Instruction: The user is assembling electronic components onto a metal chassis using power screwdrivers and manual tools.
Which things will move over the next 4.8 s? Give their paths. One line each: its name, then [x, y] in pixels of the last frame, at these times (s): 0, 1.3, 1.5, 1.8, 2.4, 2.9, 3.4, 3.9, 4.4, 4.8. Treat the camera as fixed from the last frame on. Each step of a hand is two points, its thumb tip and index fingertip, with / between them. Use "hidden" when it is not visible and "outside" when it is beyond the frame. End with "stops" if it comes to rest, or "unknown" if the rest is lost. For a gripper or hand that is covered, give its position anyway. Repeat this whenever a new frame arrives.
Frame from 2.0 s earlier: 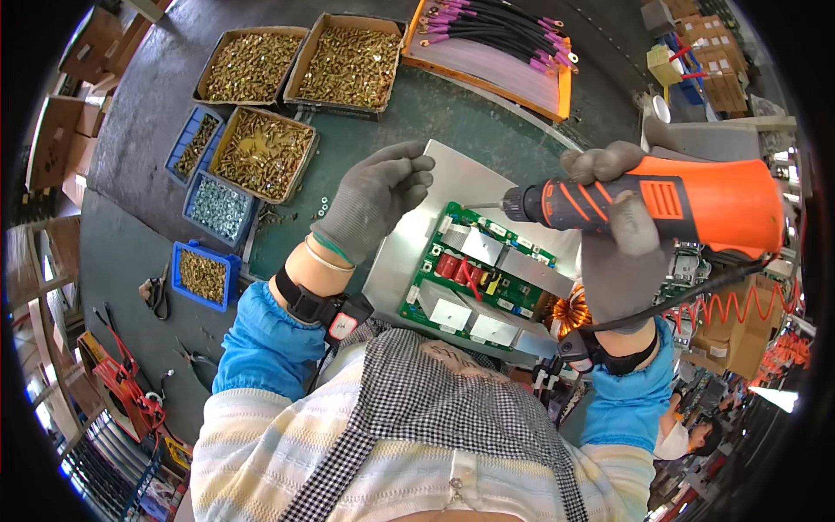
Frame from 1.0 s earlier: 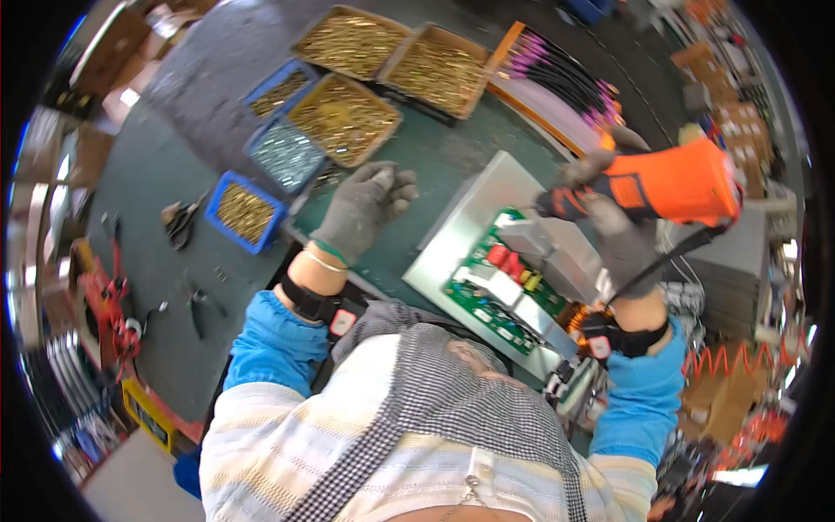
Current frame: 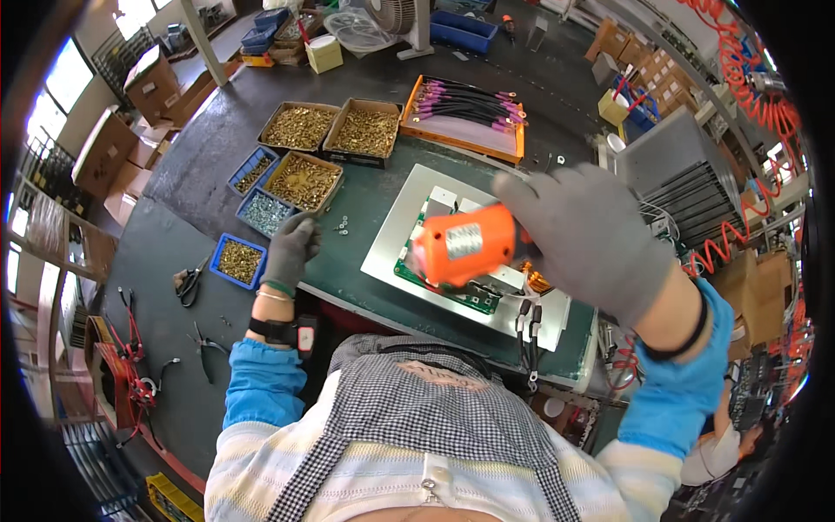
orange electric screwdriver: [480, 243] [653, 350] [647, 355] [615, 348] [602, 399] [582, 334] [590, 338] [598, 328] stops
long black cable: hidden [574, 265] [574, 265] [574, 265] [574, 265] [572, 266] [427, 144] [465, 183] [465, 183] hidden
thin white cable: hidden [541, 262] [541, 262] [541, 262] [541, 262] [547, 276] [535, 227] [514, 165] stops
left hand: [305, 224]/[312, 218] [377, 193]/[385, 191] [375, 188]/[382, 186] [367, 186]/[371, 180] [494, 246]/[506, 232] [536, 295]/[537, 274] [495, 221]/[487, 224] [356, 148]/[376, 160] [503, 258]/[532, 235] [517, 250]/[537, 245]
right hand: [534, 240]/[511, 195] [586, 389]/[609, 358] [576, 378]/[599, 347] [555, 362]/[578, 318] [595, 397]/[589, 386] [571, 335]/[563, 327] [589, 332]/[590, 316] [530, 330]/[519, 317] [549, 311]/[544, 301] [568, 282]/[559, 283]

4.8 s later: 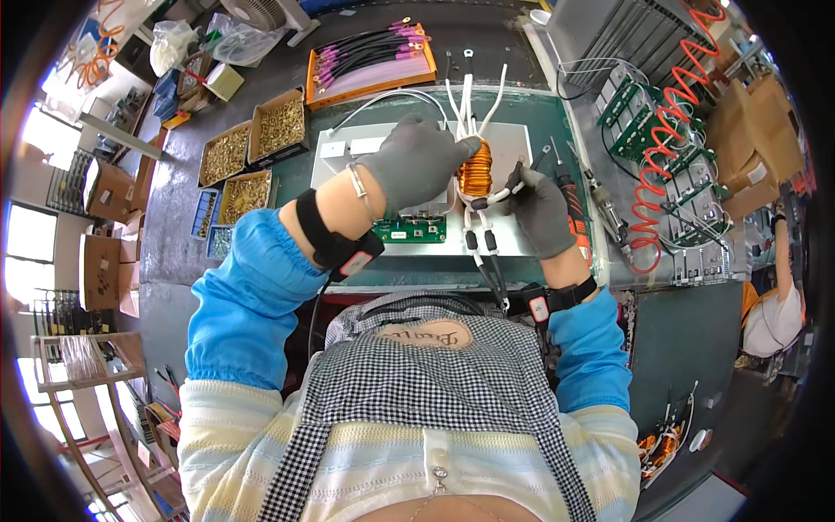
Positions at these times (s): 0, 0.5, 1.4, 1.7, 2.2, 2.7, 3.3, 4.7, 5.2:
long black cable: hidden hidden [352, 80] [339, 139] [335, 132] [342, 132] [376, 197] stops
left hand: [444, 163]/[467, 148] [433, 157]/[446, 139] [392, 220]/[395, 206] [352, 225]/[359, 207] [463, 224]/[466, 200] [461, 222]/[451, 205] [453, 207]/[464, 188] [456, 202]/[463, 187] [442, 168]/[447, 164]
right hand: [527, 174]/[516, 178] [509, 248]/[513, 223] [474, 266]/[476, 240] [485, 206]/[481, 193] [478, 224]/[490, 201] [433, 255]/[444, 246] [444, 223]/[451, 223] [446, 218]/[463, 217] [465, 231]/[469, 225]

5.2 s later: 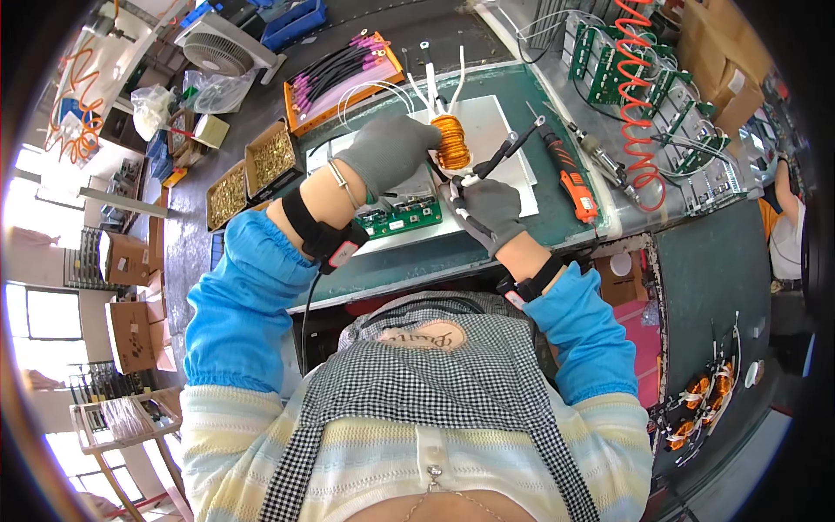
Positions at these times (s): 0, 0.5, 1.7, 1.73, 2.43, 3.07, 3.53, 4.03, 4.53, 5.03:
left hand: [422, 153]/[427, 149] [408, 159]/[409, 159] [417, 163]/[412, 147] [418, 160]/[416, 140] [426, 152]/[441, 102] [430, 148]/[419, 139] [433, 148]/[408, 144] [435, 150]/[405, 148] [423, 165]/[407, 160] [401, 162]/[406, 154]
right hand: [464, 210]/[467, 203] [462, 208]/[468, 203] [483, 241]/[472, 206] [485, 256]/[470, 218] [443, 194]/[449, 197] [455, 191]/[454, 205] [447, 193]/[449, 195] [453, 191]/[458, 187] [453, 177]/[469, 180] [459, 186]/[462, 192]

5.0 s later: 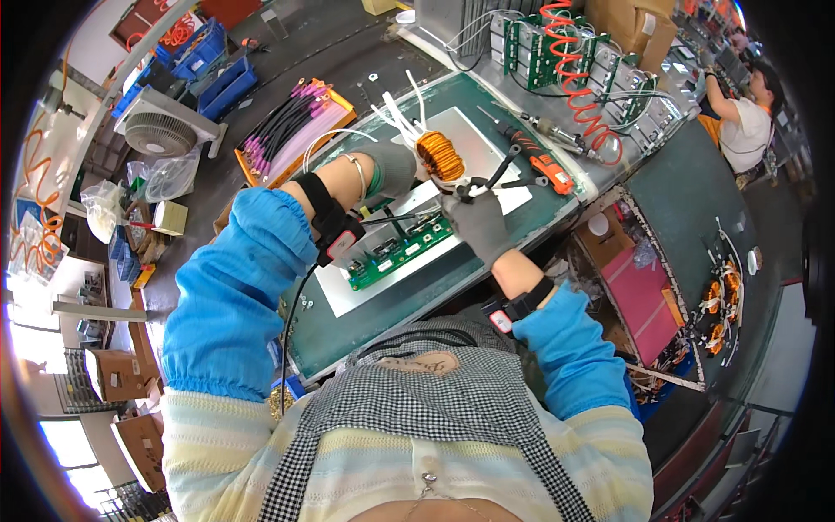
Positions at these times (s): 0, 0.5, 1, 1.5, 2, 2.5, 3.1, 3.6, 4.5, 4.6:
silver pneumatic screwdriver: [564, 137] [564, 137] [564, 137] [564, 137] [550, 118] [579, 60] [587, 66] [540, 72] [492, 46] [500, 44]
left hand: [391, 189]/[391, 181] [394, 190]/[391, 184] [269, 195]/[271, 188] [277, 306]/[279, 301] [326, 353]/[325, 356] [312, 341]/[309, 342] [225, 285]/[208, 289] [209, 282]/[208, 279] [236, 216]/[259, 200] [246, 208]/[271, 193]
right hand: [447, 198]/[451, 203] [442, 197]/[457, 202] [614, 166]/[621, 166] [602, 185]/[593, 175] [542, 136]/[526, 133] [546, 65]/[538, 52] [589, 50]/[579, 19] [653, 63]/[654, 11] [621, 28]/outside [616, 28]/outside

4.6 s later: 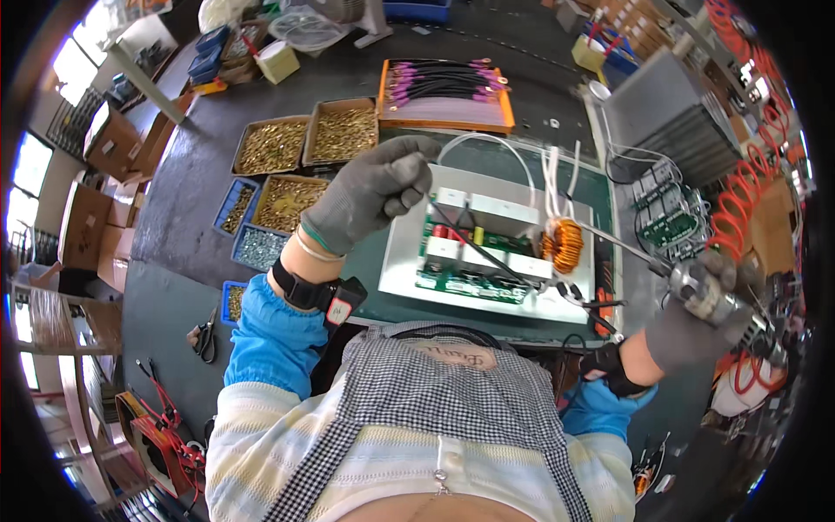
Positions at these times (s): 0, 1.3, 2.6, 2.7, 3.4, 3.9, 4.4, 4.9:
silver pneumatic screwdriver: [715, 303] [677, 208] [634, 267] [634, 254] [612, 268] [585, 160] [590, 168] [537, 142]
copper coil inductor with leads: [565, 244] [565, 244] [549, 251] [548, 251] [545, 267] [550, 243] stops
left hand: [413, 152]/[433, 153] [497, 324]/[499, 312] [529, 293]/[528, 287] [536, 299]/[529, 284] [541, 297]/[540, 293] [534, 300]/[530, 292] [547, 309]/[526, 284] [540, 313]/[524, 285]
right hand: [746, 321]/[754, 270] [696, 201]/[689, 175] [608, 287]/[621, 249] [609, 275]/[621, 236] [604, 301]/[584, 258] [582, 190]/[571, 158] [576, 214]/[571, 177] [547, 211]/[534, 175]

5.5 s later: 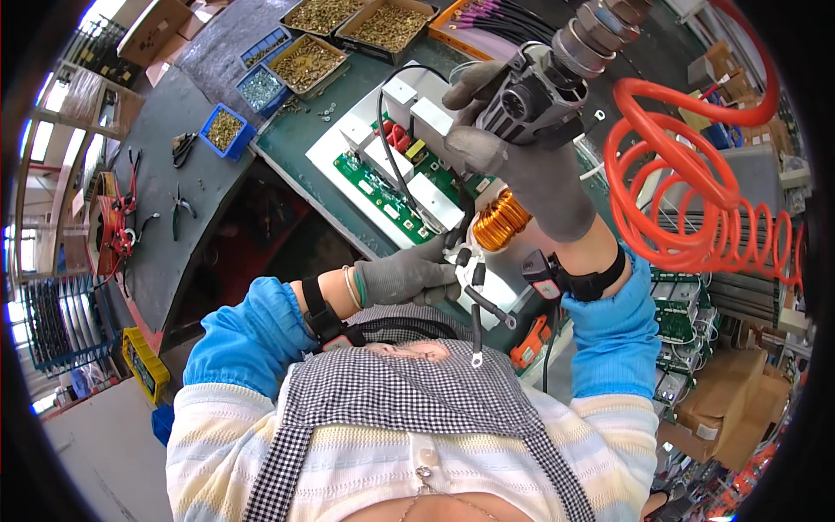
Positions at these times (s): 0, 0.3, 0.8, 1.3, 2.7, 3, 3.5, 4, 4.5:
silver pneumatic screwdriver: [532, 98] [536, 97] [530, 91] [574, 113] [621, 271] [654, 254] [621, 190] [589, 185] [589, 180]
left hand: [458, 270]/[467, 248] [451, 274]/[461, 253] [451, 272]/[460, 263] [440, 274]/[456, 261] [401, 189]/[421, 202] [411, 219]/[425, 232] [444, 234]/[446, 253] [452, 235]/[448, 263] [455, 248]/[437, 264]
right hand: [452, 146]/[459, 86] [459, 143]/[461, 97] [464, 134]/[465, 93] [486, 124]/[490, 82] [621, 244]/[646, 203] [648, 219]/[676, 188] [581, 164]/[605, 123] [534, 169]/[561, 126] [525, 164]/[551, 115]

